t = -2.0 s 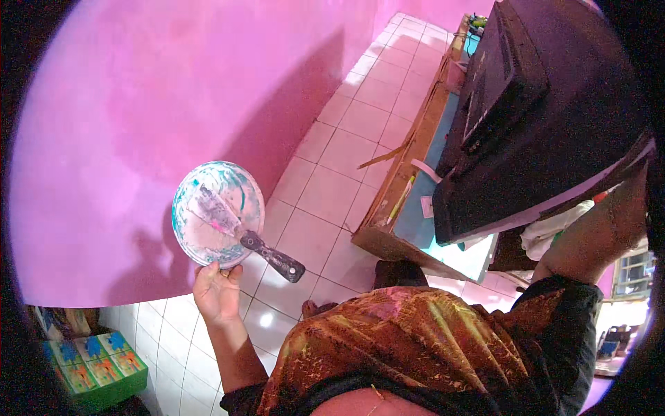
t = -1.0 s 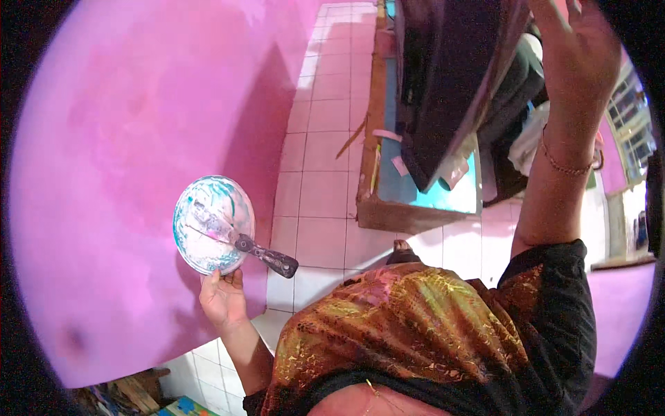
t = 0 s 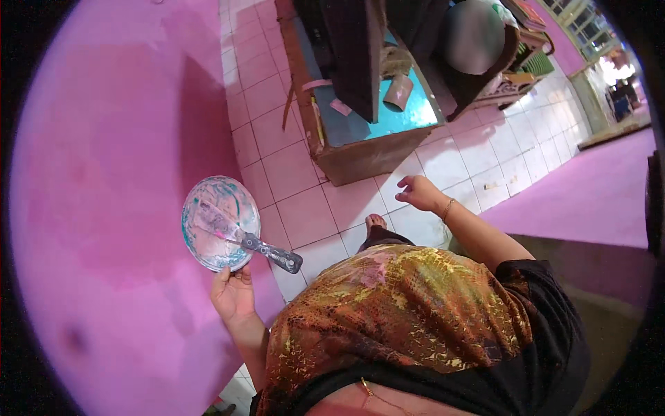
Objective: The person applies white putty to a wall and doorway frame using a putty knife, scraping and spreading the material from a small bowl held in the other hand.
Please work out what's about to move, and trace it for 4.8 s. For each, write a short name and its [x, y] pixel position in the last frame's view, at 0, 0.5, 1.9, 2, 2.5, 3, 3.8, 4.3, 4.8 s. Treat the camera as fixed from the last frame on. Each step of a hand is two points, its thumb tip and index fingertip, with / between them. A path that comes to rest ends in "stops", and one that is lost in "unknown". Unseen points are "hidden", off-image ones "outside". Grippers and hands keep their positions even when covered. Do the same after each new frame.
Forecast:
round teal and white putty dish: [220, 224] [321, 289] [523, 375] [529, 368] [549, 346] [551, 362] [556, 343] [559, 332] [554, 345]
putty knife with black handle: [245, 239] [333, 306] [519, 391] [523, 388] [545, 367] [552, 376] [557, 358] [552, 348] [556, 357]
left hand: [224, 268]/[221, 251] [305, 316]/[307, 299] [515, 380]/[517, 375] [522, 372]/[523, 367] [544, 349]/[544, 345] [546, 366]/[546, 362] [552, 345]/[553, 340] [556, 335]/[556, 332] [551, 347]/[552, 341]
right hand: [397, 199]/[400, 188] [372, 324]/[365, 315] [515, 398]/[519, 393] [519, 394]/[524, 389] [542, 372]/[547, 367] [549, 381]/[552, 376] [556, 364]/[555, 360] [550, 356]/[553, 351] [555, 361]/[554, 358]

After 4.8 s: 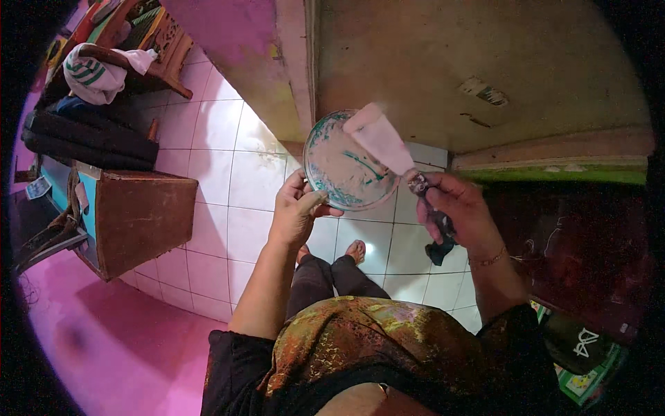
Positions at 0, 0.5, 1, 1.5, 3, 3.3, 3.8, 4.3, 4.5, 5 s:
round teal and white putty dish: [351, 161] [366, 143] [353, 121] [366, 131] [183, 107] [195, 113] [168, 122] [157, 114] [157, 110] [151, 109]
putty knife with black handle: [412, 178] [419, 159] [417, 176] [423, 147] [192, 123] [216, 70] [199, 55] [175, 14] [182, 23] [183, 2]
left hand: [326, 189]/[323, 167] [339, 161]/[338, 143] [318, 132]/[325, 116] [335, 141]/[339, 128] [163, 131]/[165, 117] [175, 132]/[178, 121] [152, 139]/[155, 130] [139, 131]/[144, 121] [138, 128]/[143, 117] [131, 127]/[137, 115]
right hand: [431, 190]/[417, 187] [433, 180]/[430, 160] [428, 196]/[421, 173] [435, 172]/[431, 148] [193, 134]/[201, 117] [214, 86]/[219, 70] [194, 70]/[196, 54] [171, 31]/[170, 16] [179, 40]/[178, 24] [178, 22]/[177, 6]

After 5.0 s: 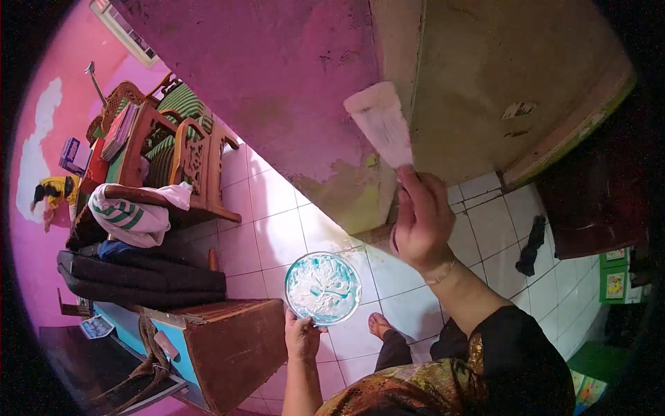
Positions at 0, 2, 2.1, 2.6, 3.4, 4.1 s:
round teal and white putty dish: [323, 289] [315, 276] [314, 271] [310, 270] [291, 285] [358, 307]
putty knife with black handle: [403, 165] [404, 186] [374, 168] [409, 193] [412, 208] [480, 175]
left hand: [308, 318]/[301, 299] [298, 303]/[294, 286] [296, 298]/[292, 282] [296, 295]/[292, 280] [278, 311]/[273, 294] [349, 337]/[338, 319]
right hand: [407, 197]/[407, 174] [387, 216]/[394, 191] [376, 194]/[373, 172] [394, 213]/[398, 186] [405, 221]/[416, 203] [479, 191]/[486, 187]

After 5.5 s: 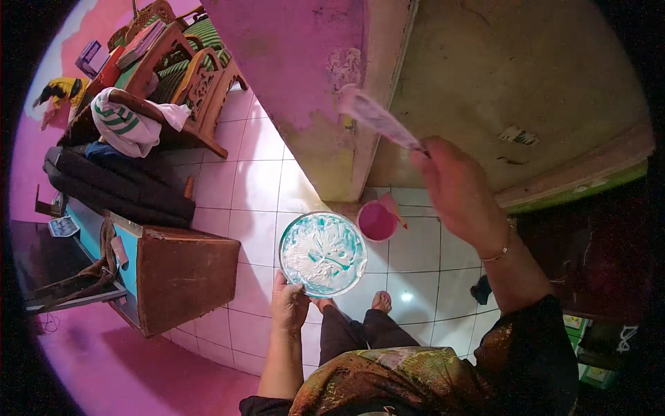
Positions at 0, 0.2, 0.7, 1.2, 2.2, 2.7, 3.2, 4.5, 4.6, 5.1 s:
round teal and white putty dish: [323, 254] [329, 248] [318, 241] [306, 244] [270, 223] [253, 220] [238, 223] [450, 212] stops
putty knife with black handle: [419, 147] [413, 110] [380, 127] [362, 133] [330, 111] [313, 127] [297, 136] [490, 219] [482, 216] [465, 218]
left hand: [300, 285]/[295, 261] [304, 281]/[300, 257] [293, 272]/[289, 249] [280, 270]/[279, 250] [242, 248]/[244, 229] [227, 243]/[230, 224] [209, 245]/[214, 227] [435, 219]/[434, 208] [436, 217]/[437, 206] [436, 212]/[439, 204]
right hand: [416, 153]/[425, 154] [416, 125]/[424, 127] [385, 139]/[389, 143] [358, 148]/[360, 149] [320, 130]/[320, 139] [305, 139]/[301, 149] [289, 145]/[287, 153] [494, 230]/[494, 217] [485, 226]/[486, 215] [467, 227]/[466, 221]

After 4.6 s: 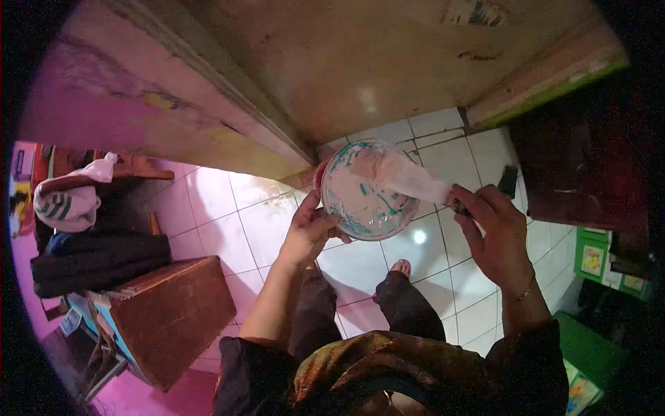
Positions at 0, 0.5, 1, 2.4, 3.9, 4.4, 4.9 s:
round teal and white putty dish: [371, 190] [394, 167] [396, 177] [342, 253] [334, 249] [338, 250] [331, 248]
putty knife with black handle: [447, 194] [430, 175] [412, 184] [321, 254] [293, 244] [297, 255] [286, 252]
left hand: [334, 220]/[334, 193] [375, 177]/[379, 161] [383, 182]/[385, 173] [324, 250]/[331, 242] [318, 246]/[325, 237] [321, 248]/[328, 236] [314, 246]/[321, 236]
right hand: [464, 218]/[458, 191] [438, 189]/[434, 178] [418, 194]/[414, 188] [333, 253]/[325, 257] [310, 244]/[295, 247] [310, 255]/[298, 257] [299, 252]/[288, 253]

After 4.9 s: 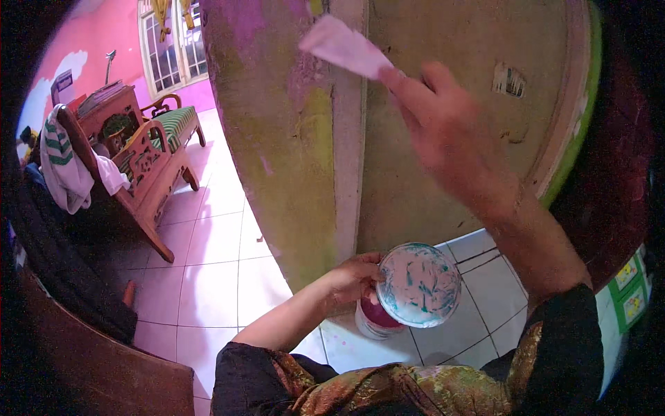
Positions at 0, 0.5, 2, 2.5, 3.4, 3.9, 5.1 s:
round teal and white putty dish: [418, 285] [417, 282] [419, 292] [418, 290] [405, 292] stops
putty knife with black handle: [387, 72] [426, 95] [368, 109] [391, 92] [367, 166] [376, 170] [371, 125]
left hand: [382, 276]/[395, 265] [383, 272]/[396, 263] [386, 282]/[397, 272] [384, 281]/[396, 268] [371, 283]/[386, 270] [365, 282]/[381, 269] [369, 276]/[382, 265]
right hand: [410, 108]/[390, 77] [428, 122]/[427, 82] [382, 121]/[380, 141] [400, 104]/[396, 124] [370, 170]/[384, 184] [383, 175]/[395, 174] [389, 165]/[369, 134]

